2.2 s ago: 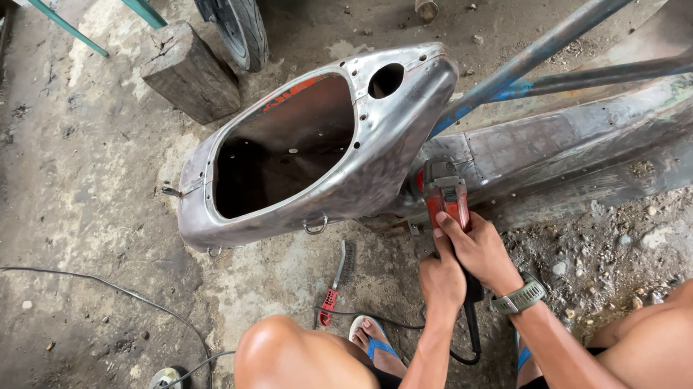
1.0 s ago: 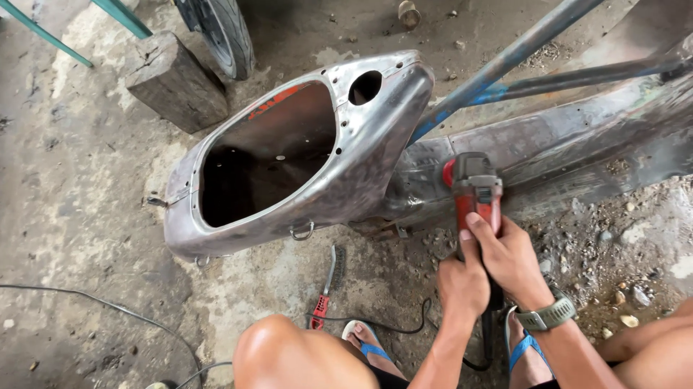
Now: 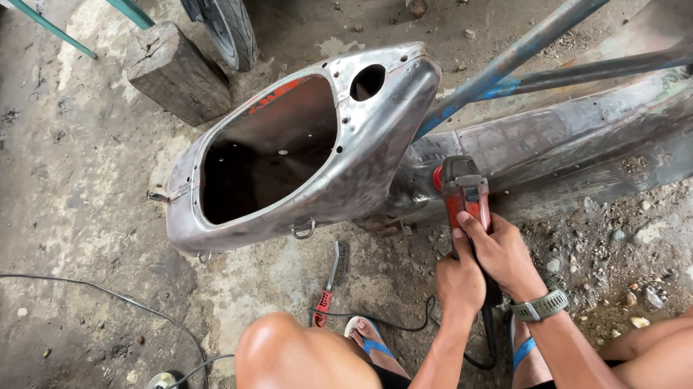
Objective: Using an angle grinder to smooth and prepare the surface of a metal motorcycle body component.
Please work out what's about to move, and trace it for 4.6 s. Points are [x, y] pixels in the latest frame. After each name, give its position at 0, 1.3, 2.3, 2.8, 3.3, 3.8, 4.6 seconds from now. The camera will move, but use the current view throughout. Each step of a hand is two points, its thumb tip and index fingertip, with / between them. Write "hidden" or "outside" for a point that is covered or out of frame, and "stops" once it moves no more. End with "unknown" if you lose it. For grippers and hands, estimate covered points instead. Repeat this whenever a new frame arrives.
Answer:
red and black angle grinder: [468, 210] [442, 204] [469, 199] [461, 196] [465, 195] [458, 192] [458, 192]
left hand: [454, 236]/[481, 273] [432, 227]/[464, 261] [463, 217]/[485, 256] [449, 218]/[481, 254] [457, 212]/[483, 250] [445, 212]/[482, 243] [448, 214]/[481, 242]
right hand: [459, 216]/[462, 232] [433, 215]/[447, 228] [460, 206]/[468, 222] [454, 205]/[462, 220] [458, 204]/[469, 220] [451, 203]/[465, 215] [449, 203]/[464, 208]

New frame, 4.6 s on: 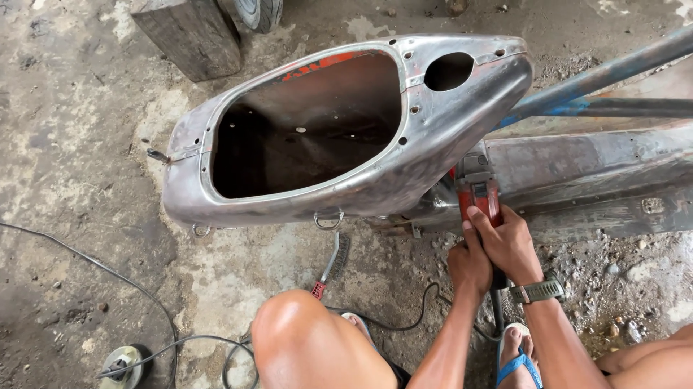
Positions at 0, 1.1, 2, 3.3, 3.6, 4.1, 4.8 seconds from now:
red and black angle grinder: [480, 204] [479, 203] [509, 204] [473, 205] [472, 201] stops
left hand: [467, 225]/[494, 258] [472, 222]/[494, 257] [507, 227]/[513, 266] [462, 225]/[482, 268] [462, 222]/[476, 264] stops
right hand: [470, 214]/[481, 221] [469, 208]/[477, 226] [506, 209]/[503, 231] [465, 206]/[466, 226] stops

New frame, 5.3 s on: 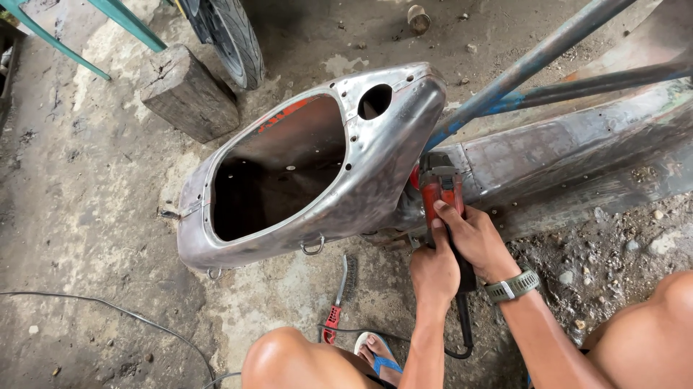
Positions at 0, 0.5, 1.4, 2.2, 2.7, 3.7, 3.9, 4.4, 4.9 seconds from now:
left hand: [434, 223]/[453, 259] [433, 220]/[452, 257] [432, 222]/[451, 261] [435, 224]/[450, 264] [430, 225]/[443, 263] [428, 224]/[441, 267] [429, 224]/[440, 269] stops
right hand: [442, 207]/[443, 228] [440, 205]/[442, 227] [437, 206]/[438, 229] [437, 209]/[432, 231] [434, 211]/[429, 233] [433, 211]/[423, 233] [434, 211]/[424, 232] [433, 213]/[423, 235] [433, 215]/[424, 238]

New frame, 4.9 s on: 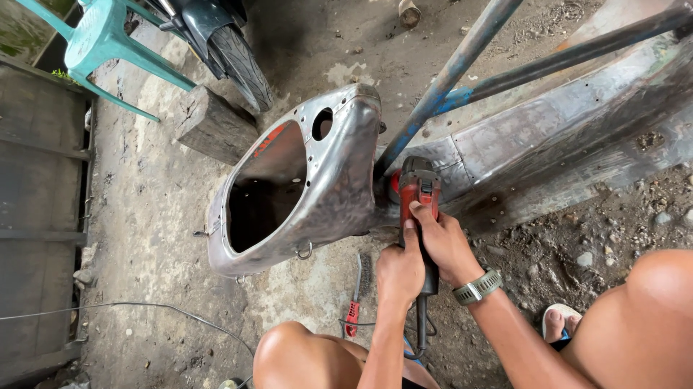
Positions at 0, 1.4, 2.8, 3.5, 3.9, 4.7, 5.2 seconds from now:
left hand: [407, 221]/[418, 260] [430, 222]/[443, 257] [421, 225]/[435, 262] [415, 222]/[429, 257] [415, 221]/[431, 258] [416, 218]/[429, 254] [413, 217]/[428, 252]
right hand: [412, 206]/[410, 229] [432, 204]/[429, 227] [423, 204]/[420, 230] [419, 202]/[421, 226] stops

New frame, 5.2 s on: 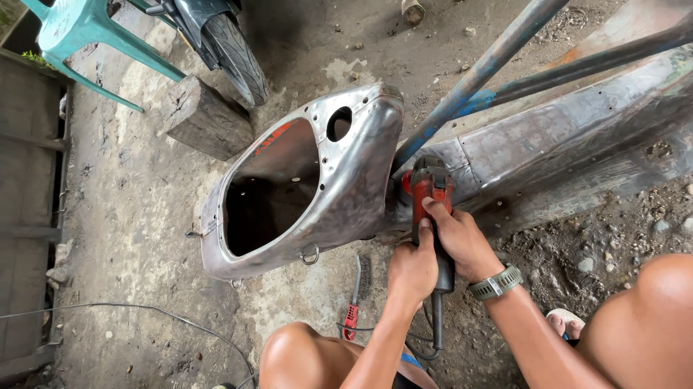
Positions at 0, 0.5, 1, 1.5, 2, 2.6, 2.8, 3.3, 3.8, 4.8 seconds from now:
left hand: [421, 222]/[434, 258] [423, 220]/[435, 256] [424, 220]/[435, 258] [421, 223]/[432, 262] [420, 225]/[430, 264] [419, 226]/[430, 263] [418, 227]/[429, 265] [417, 227]/[427, 265] [418, 228]/[429, 268] [417, 231]/[423, 269]
right hand: [428, 200]/[427, 225] [427, 199]/[427, 224] [429, 199]/[427, 223] [426, 202]/[425, 226] [421, 204]/[420, 228] [421, 205]/[418, 229] [418, 207]/[416, 229] stops

